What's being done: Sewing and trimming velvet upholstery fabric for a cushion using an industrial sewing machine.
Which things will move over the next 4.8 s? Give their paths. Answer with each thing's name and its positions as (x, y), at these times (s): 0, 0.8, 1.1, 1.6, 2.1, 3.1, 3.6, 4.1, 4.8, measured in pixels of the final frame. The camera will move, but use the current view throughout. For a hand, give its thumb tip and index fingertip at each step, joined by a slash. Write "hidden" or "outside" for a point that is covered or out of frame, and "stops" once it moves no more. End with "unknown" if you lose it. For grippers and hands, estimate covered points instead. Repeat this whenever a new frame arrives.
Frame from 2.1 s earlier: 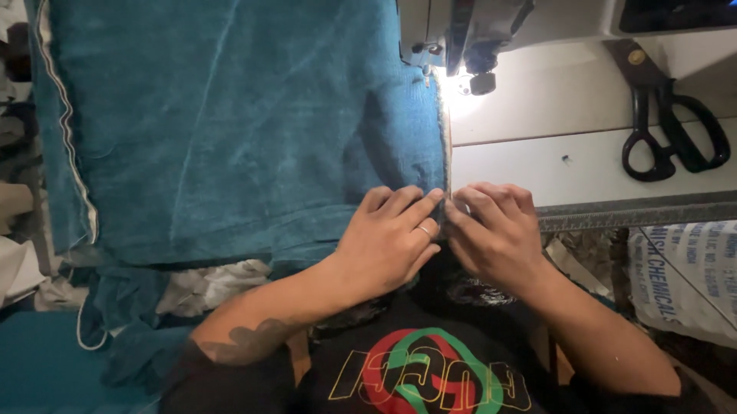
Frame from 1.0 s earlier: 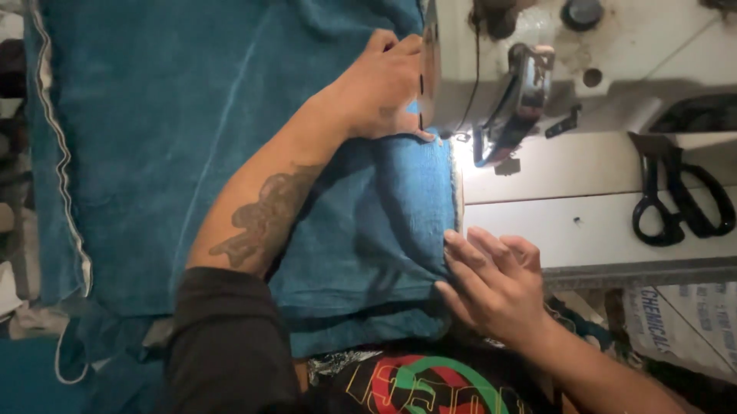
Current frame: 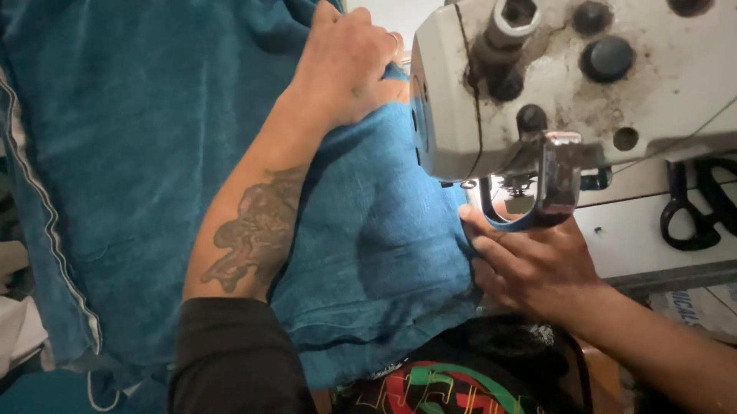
teal velvet cushion cover with white zipper trim: (219, 155) (221, 177) (222, 201) (235, 193) (238, 200) (237, 199) (232, 198) (228, 199) (263, 222)
right hand: (481, 258)/(485, 244) (474, 238)/(459, 210) (469, 247)/(458, 230) (464, 244)/(457, 222) (462, 238)/(452, 208) (456, 237)/(457, 213) (460, 231)/(466, 211) (464, 226)/(471, 210) (386, 350)/(378, 325)

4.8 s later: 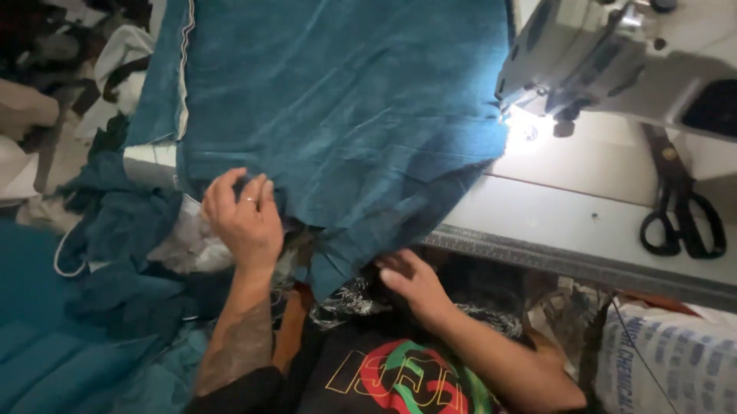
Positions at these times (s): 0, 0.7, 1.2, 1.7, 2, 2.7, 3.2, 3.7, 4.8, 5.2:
teal velvet cushion cover with white zipper trim: (334, 109) (371, 33) (365, 8) (313, 148) (292, 162) (319, 161) (313, 157) (314, 157) (312, 129) (303, 149)
left hand: (271, 191)/(263, 183) outside outside (299, 163)/(282, 165) (428, 146)/(427, 128) (484, 134)/(474, 124) (479, 129)/(497, 127) (484, 133)/(474, 139) (484, 132)/(475, 134) (445, 177)/(459, 155)
right hand: (386, 272)/(381, 255) (406, 222)/(388, 206) (403, 86)/(400, 94) (458, 252)/(438, 227) (479, 252)/(451, 233) (477, 271)/(459, 267) (509, 187)/(500, 173) (532, 180)/(511, 167) (523, 153)/(509, 135) (511, 171)/(511, 159)

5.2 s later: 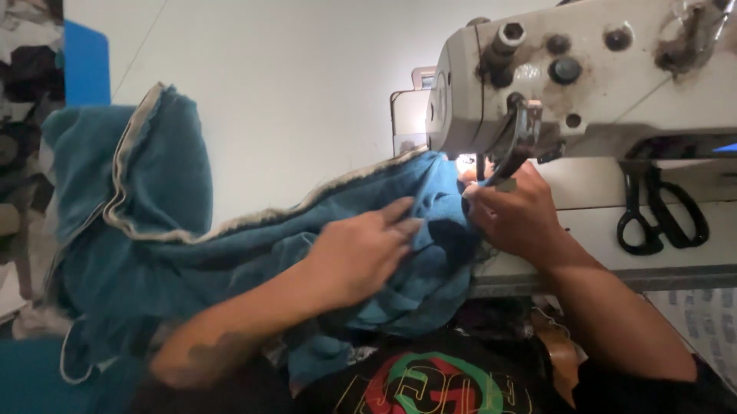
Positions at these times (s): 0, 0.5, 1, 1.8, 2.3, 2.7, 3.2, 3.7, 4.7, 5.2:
teal velvet cushion cover with white zipper trim: (253, 253) (261, 223) (272, 155) (241, 178) (220, 158) (214, 150) (211, 141) (210, 144) (205, 149) (204, 144)
left hand: (402, 244)/(412, 216) (301, 130)/(263, 116) unknown
right hand: (472, 208)/(467, 199) (473, 219)/(462, 217) (483, 226)/(480, 225) (461, 204)/(455, 181) (443, 209)/(440, 195) (440, 206)/(440, 197) (430, 206)/(428, 199) (431, 221)/(439, 215) (655, 253)/(653, 246) (662, 241)/(654, 225)

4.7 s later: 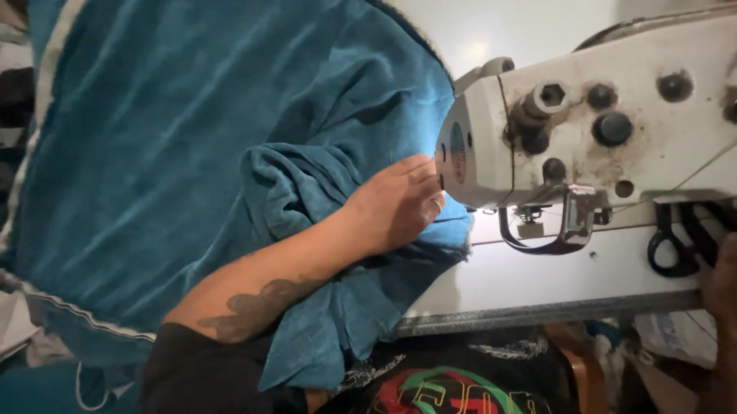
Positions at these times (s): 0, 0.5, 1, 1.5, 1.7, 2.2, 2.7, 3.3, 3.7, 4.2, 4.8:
teal velvet cushion cover with white zipper trim: (236, 167) (234, 162) (243, 153) (252, 188) (267, 210) (274, 247) (246, 125) (296, 265) (294, 272) (310, 269) (301, 276)
left hand: (436, 207)/(434, 200) (433, 207)/(435, 196) (440, 203)/(441, 191) (392, 218)/(390, 203) (315, 257)/(274, 219) (216, 300)/(224, 285) unknown
right hand: (704, 243)/(701, 236) (721, 234)/(710, 217) unknown

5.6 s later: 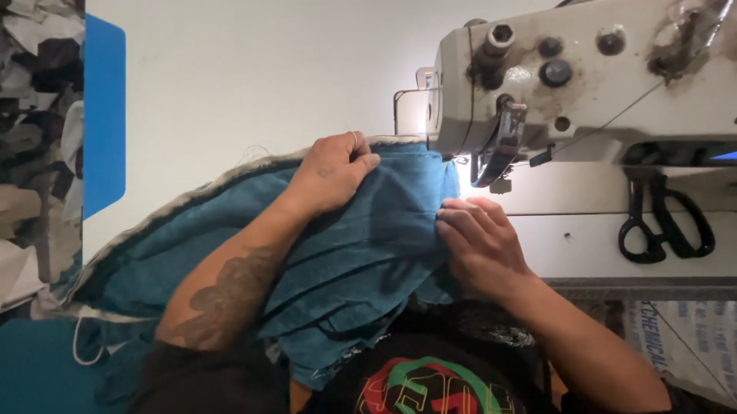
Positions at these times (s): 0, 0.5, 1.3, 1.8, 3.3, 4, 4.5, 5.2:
teal velvet cushion cover with white zipper trim: (276, 241) (283, 242) (281, 241) (276, 244) (291, 239) (317, 254) (316, 260) (314, 278)
left hand: (379, 161)/(370, 163) (376, 151)/(363, 157) (424, 201)/(439, 182) (424, 202)/(436, 182) (428, 198)/(433, 189) (267, 283)/(243, 266) (169, 216)/(168, 216) (260, 230)/(240, 210)
right hand: (453, 239)/(438, 220) (461, 217)/(447, 201) (461, 241)/(442, 227) (471, 196)/(453, 175) (467, 186)/(459, 189) (403, 360)/(394, 336) (412, 323)/(414, 315) outside

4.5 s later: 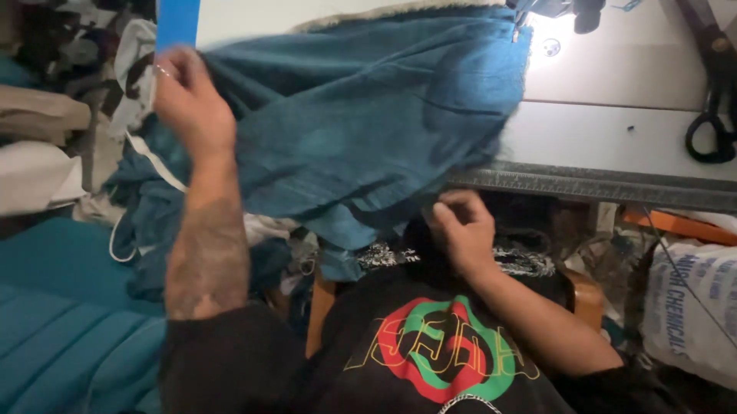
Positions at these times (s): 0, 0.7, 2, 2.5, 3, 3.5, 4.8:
teal velvet cushion cover with white zipper trim: (340, 127) (337, 129) (329, 81) (339, 87) (348, 91) (345, 101) (317, 85)
left hand: (195, 51)/(194, 52) (285, 92)/(266, 67) (486, 181)/(487, 170) (436, 105)/(418, 73) (399, 19)/(394, 18) (491, 120)/(500, 79) (471, 25)/(486, 1)
right hand: (431, 213)/(435, 208) (428, 306)/(435, 305) (485, 188)/(494, 172) (509, 140)/(507, 135) (495, 166)/(493, 154) (500, 188)/(497, 168) (486, 157)/(487, 134)

